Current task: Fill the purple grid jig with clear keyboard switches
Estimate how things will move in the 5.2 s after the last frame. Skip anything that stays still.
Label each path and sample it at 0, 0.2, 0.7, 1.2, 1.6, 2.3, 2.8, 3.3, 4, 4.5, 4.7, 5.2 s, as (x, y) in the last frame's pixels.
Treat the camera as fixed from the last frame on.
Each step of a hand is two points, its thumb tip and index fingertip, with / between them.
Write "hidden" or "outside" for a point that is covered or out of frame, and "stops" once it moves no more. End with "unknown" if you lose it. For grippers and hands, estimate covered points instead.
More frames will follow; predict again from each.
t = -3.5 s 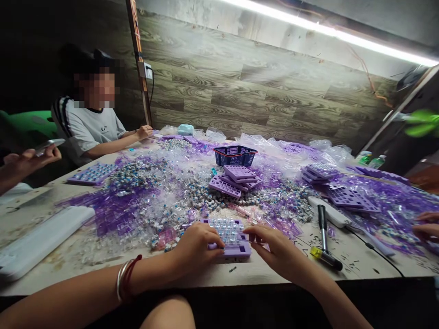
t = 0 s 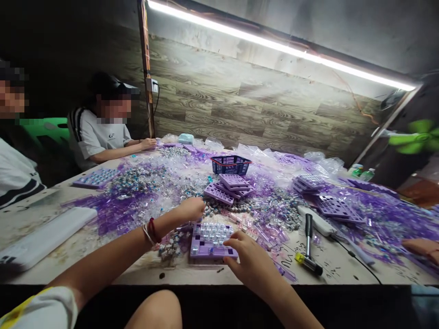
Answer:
handful of clear keyboard switches: hidden hidden (202, 213) (189, 209) (187, 207) (192, 217) (191, 220) (197, 224) (195, 222) (195, 223) (195, 223) (200, 229)
left hand: (204, 213)/(205, 216) (206, 215)/(204, 217) (198, 217)/(203, 216) (189, 207)/(195, 207) (189, 209)/(194, 202) (195, 218)/(199, 215) (195, 223)/(199, 219) (196, 225)/(202, 222) (195, 223)/(200, 219) (196, 224)/(200, 220) (196, 224)/(200, 220) (198, 230)/(203, 227)
right hand: (228, 258)/(222, 247) (228, 257)/(224, 246) (219, 219)/(213, 213) (207, 214)/(204, 214) (210, 220)/(205, 218) (213, 228)/(207, 225) (205, 245)/(197, 244) (202, 245)/(193, 242) (204, 241)/(195, 239) (205, 243)/(194, 238) (203, 242)/(195, 238) (209, 236)/(203, 229)

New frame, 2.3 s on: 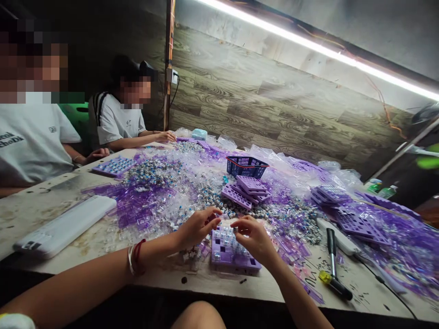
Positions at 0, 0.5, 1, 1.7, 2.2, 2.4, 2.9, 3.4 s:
handful of clear keyboard switches: (217, 218) (214, 221) (220, 225) (218, 224) (218, 224) (217, 224) (223, 231) (223, 236)
left hand: (221, 220)/(223, 217) (219, 225)/(221, 221) (220, 228)/(225, 224) (219, 225)/(222, 220) (219, 226)/(222, 221) (219, 226)/(222, 222) (222, 232)/(226, 229) (225, 243)/(228, 239)
right hand: (238, 232)/(230, 228) (228, 249)/(220, 247) (225, 249)/(216, 244) (228, 245)/(219, 242) (227, 246)/(217, 240) (226, 246)/(218, 241) (235, 240)/(229, 232) (235, 243)/(231, 242)

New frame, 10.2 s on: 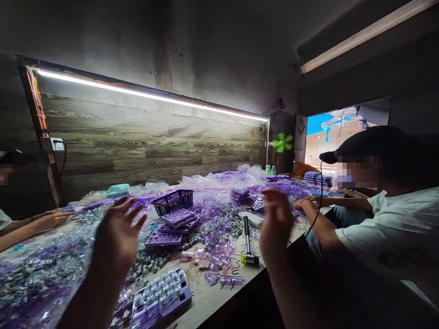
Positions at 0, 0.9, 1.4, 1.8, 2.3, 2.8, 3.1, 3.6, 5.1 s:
translucent purple keycap: hidden hidden hidden hidden (221, 240) (223, 242) (223, 238) (223, 230) (169, 296)
left hand: (138, 202)/(143, 195) (207, 251)/(213, 252) (208, 247)/(211, 249) unknown
right hand: (250, 205)/(247, 199) (223, 248)/(216, 245) (230, 246)/(224, 236) (231, 248)/(223, 241) (233, 246)/(230, 232) (236, 247)/(234, 233) (236, 248)/(233, 234) (230, 247)/(222, 234) (186, 273)/(181, 274)

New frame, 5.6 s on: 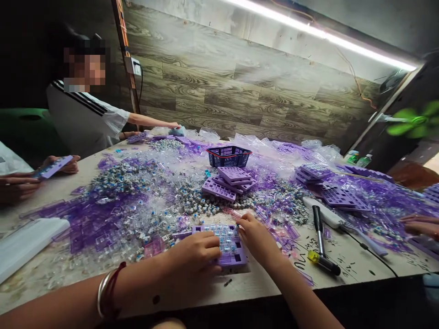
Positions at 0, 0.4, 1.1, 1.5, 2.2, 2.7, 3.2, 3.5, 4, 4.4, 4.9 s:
left hand: (222, 262)/(216, 264) (222, 264)/(216, 267) (221, 263)/(218, 265) (221, 263)/(217, 265) (221, 264)/(217, 265) (220, 263)/(217, 265) (210, 267)/(219, 268) (212, 264)/(207, 271) (212, 267)/(212, 263) (216, 261)/(216, 258) (221, 272)/(224, 256)
right hand: (242, 227)/(235, 228) (239, 226)/(229, 226) (234, 222)/(231, 226) (236, 223)/(233, 225) (236, 222)/(233, 226) (235, 224)/(232, 227) (232, 247)/(227, 249) (232, 259)/(223, 264) (233, 259)/(231, 277) (241, 257)/(228, 262) (249, 233)/(236, 229)

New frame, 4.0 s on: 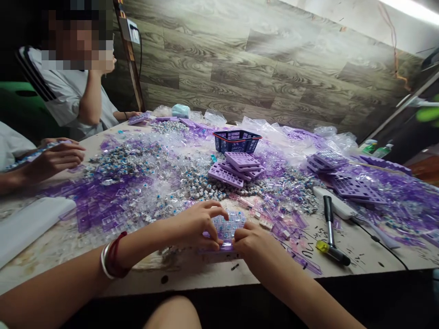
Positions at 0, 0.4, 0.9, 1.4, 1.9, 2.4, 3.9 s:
purple grid jig with clear switches: (225, 232) (230, 234) (228, 236) (237, 245) (237, 245) (237, 244) (241, 240)
left hand: (218, 252)/(218, 248) (222, 246)/(222, 243) (226, 256)/(230, 241) (227, 260)/(235, 251) (229, 259)/(236, 249) (249, 231)/(239, 236) (259, 220)/(252, 225)
right hand: (239, 245)/(237, 261) (248, 244)/(234, 248) (256, 221)/(242, 216) (253, 225)/(248, 227) (253, 223)/(250, 225) (253, 220)/(251, 222) (251, 219)/(249, 215)

